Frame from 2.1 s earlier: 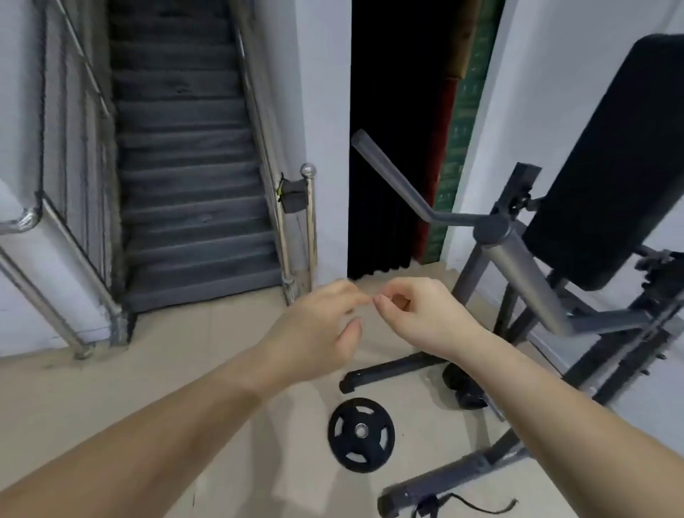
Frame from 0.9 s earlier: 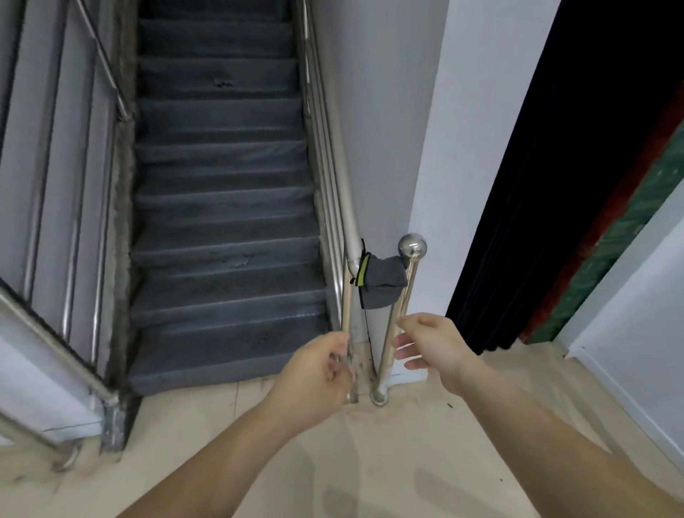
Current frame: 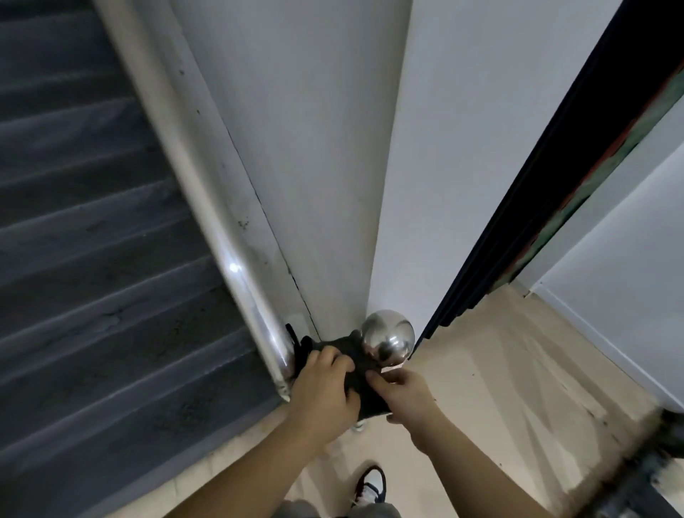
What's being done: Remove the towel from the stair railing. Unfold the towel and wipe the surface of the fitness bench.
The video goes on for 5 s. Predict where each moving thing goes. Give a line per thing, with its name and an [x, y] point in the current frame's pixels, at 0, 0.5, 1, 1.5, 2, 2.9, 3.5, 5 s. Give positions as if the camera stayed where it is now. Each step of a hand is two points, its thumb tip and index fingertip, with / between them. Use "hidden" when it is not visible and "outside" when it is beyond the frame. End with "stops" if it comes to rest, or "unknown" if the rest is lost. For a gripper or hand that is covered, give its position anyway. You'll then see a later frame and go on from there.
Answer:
gray and lime green towel: [353, 374] [338, 380] [367, 431] hidden hidden hidden hidden hidden
left hand: [352, 390]/[352, 370] [348, 407]/[342, 356] [363, 478]/[381, 482] unknown
right hand: [369, 373]/[374, 390] [345, 363]/[334, 367] [415, 465]/[372, 459] unknown

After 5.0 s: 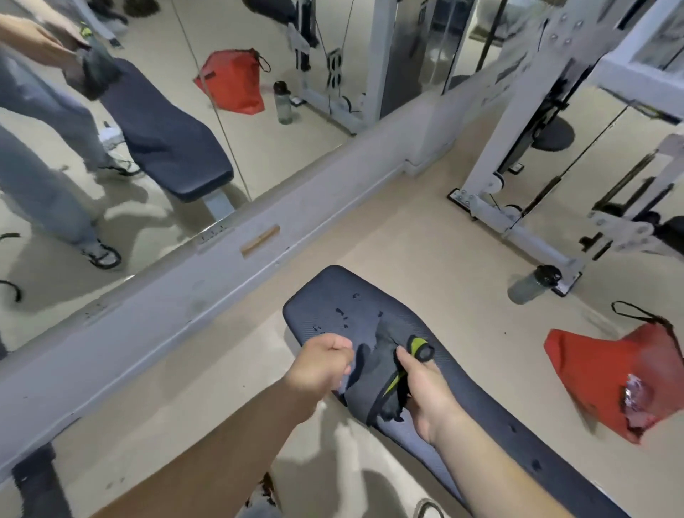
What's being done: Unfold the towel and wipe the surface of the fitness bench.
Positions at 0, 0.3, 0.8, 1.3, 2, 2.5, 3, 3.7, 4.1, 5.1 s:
gray and lime green towel: [382, 374] [389, 341] [326, 325] [321, 338] [322, 307] [328, 338] [342, 328] [340, 358] [356, 342] [393, 334]
left hand: [344, 359]/[352, 357] [313, 342]/[314, 346] [295, 342]/[303, 333] [295, 354]/[299, 347] [295, 350]/[296, 334] [306, 350]/[309, 338] [311, 349]/[315, 341] [313, 351]/[320, 344] [321, 372]/[324, 343] [398, 352]/[397, 334]
right hand: [397, 350]/[393, 345] [389, 319]/[389, 323] [320, 341]/[317, 324] [312, 351]/[309, 331] [309, 316]/[311, 299] [335, 353]/[320, 337] [338, 343]/[333, 323] [345, 376]/[332, 358] [344, 358]/[347, 340] [449, 381]/[446, 367]

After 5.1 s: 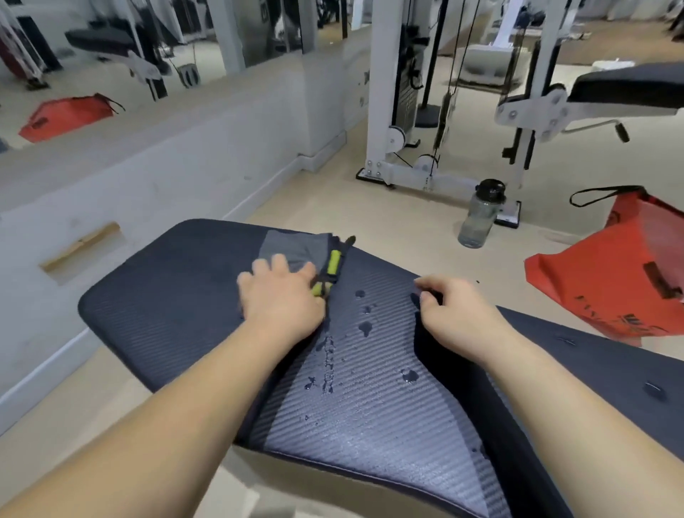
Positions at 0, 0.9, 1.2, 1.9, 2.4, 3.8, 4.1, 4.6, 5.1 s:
gray and lime green towel: [299, 262] [261, 309] [288, 345] [315, 366] [343, 350] [420, 358] [438, 344] [487, 352] [604, 356]
left hand: [318, 288]/[310, 265] [293, 345]/[276, 314] [267, 402]/[283, 343] [365, 418]/[337, 390] [371, 403]/[364, 352] [470, 416]/[456, 366] [458, 390]/[454, 345] [527, 401]/[510, 351] [646, 411]/[642, 368]
right hand: [425, 295]/[412, 282] [399, 307]/[388, 300] [367, 318]/[364, 305] [450, 334]/[439, 323] [494, 363]/[488, 354] [527, 362]/[510, 352] [614, 386]/[589, 372] outside outside

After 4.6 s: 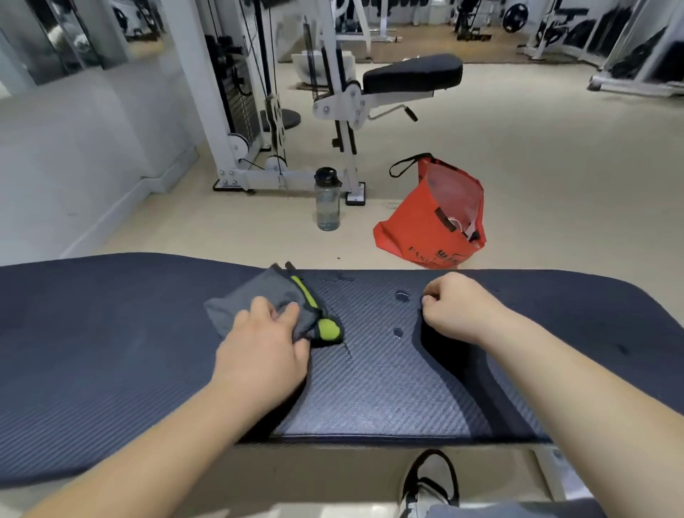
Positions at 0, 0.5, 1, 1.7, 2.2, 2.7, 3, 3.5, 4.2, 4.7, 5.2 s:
gray and lime green towel: [273, 307] [362, 281] [411, 322] [352, 309] [442, 310] [546, 322] [492, 302] [602, 356] [681, 363] [657, 374] [665, 384]
left hand: [306, 334]/[296, 300] [390, 311]/[391, 282] [422, 366]/[437, 322] [393, 340]/[382, 305] [471, 350]/[470, 310] [560, 361]/[578, 326] [531, 343]/[519, 307] [633, 411]/[639, 365] [680, 402]/outside [659, 424]/outside [654, 376]/[676, 378]
right hand: [431, 302]/[438, 321] [447, 300]/[426, 297] [457, 285]/[433, 280] [480, 284]/[458, 276] [554, 309]/[533, 305] [614, 309]/[585, 293] [663, 338]/[638, 325] outside outside outside outside/[673, 358]

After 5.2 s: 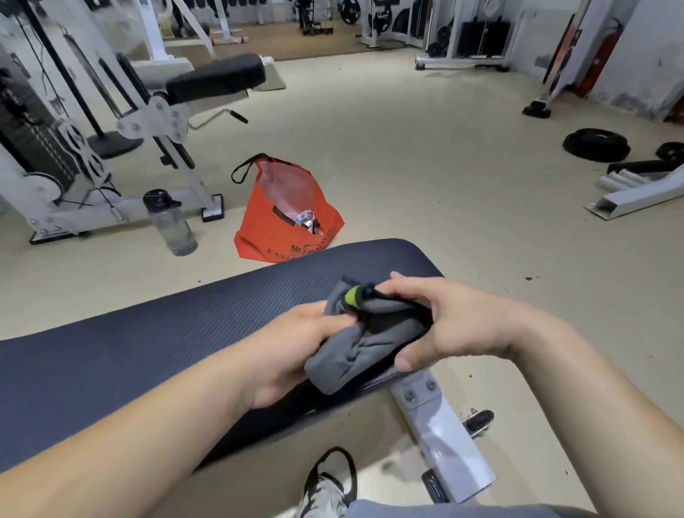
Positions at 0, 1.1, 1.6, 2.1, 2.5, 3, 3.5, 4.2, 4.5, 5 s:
gray and lime green towel: [366, 334] [366, 273] [359, 302] [313, 285] [281, 322] [188, 375] [105, 343] outside outside outside
left hand: [360, 330]/[378, 325] [315, 306]/[316, 283] [265, 330]/[271, 299] [197, 368]/[206, 344] [179, 376]/[191, 356] [96, 419]/[117, 390] outside outside outside outside
right hand: [393, 367]/[361, 311] [342, 302]/[332, 279] [326, 336]/[320, 310] [275, 318]/[272, 290] [276, 347]/[285, 306] [164, 428]/[173, 373] [63, 389]/[84, 344] outside outside/[9, 378] outside

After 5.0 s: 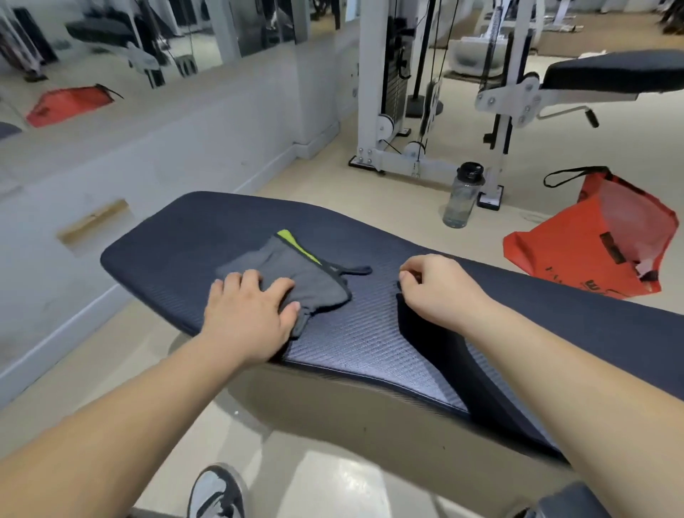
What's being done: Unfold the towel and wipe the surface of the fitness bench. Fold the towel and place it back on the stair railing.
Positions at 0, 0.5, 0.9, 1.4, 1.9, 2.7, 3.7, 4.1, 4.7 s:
gray and lime green towel: [286, 278] [276, 280] [355, 288] [379, 237] [172, 226] [236, 243] [207, 422] [262, 375] [178, 293]
left hand: [297, 301]/[287, 286] [278, 305]/[269, 287] [388, 310]/[384, 279] [402, 264]/[412, 248] [191, 232]/[187, 229] [259, 249]/[255, 242] [185, 377]/[191, 388] [288, 362]/[265, 364] [151, 261]/[174, 259]
right hand: [405, 274]/[398, 281] [370, 265]/[367, 265] [410, 249]/[405, 248] [416, 242]/[409, 238] [282, 251]/[283, 240] [329, 268]/[333, 279] [281, 318]/[277, 328] [258, 309]/[258, 318] [211, 251]/[214, 274]

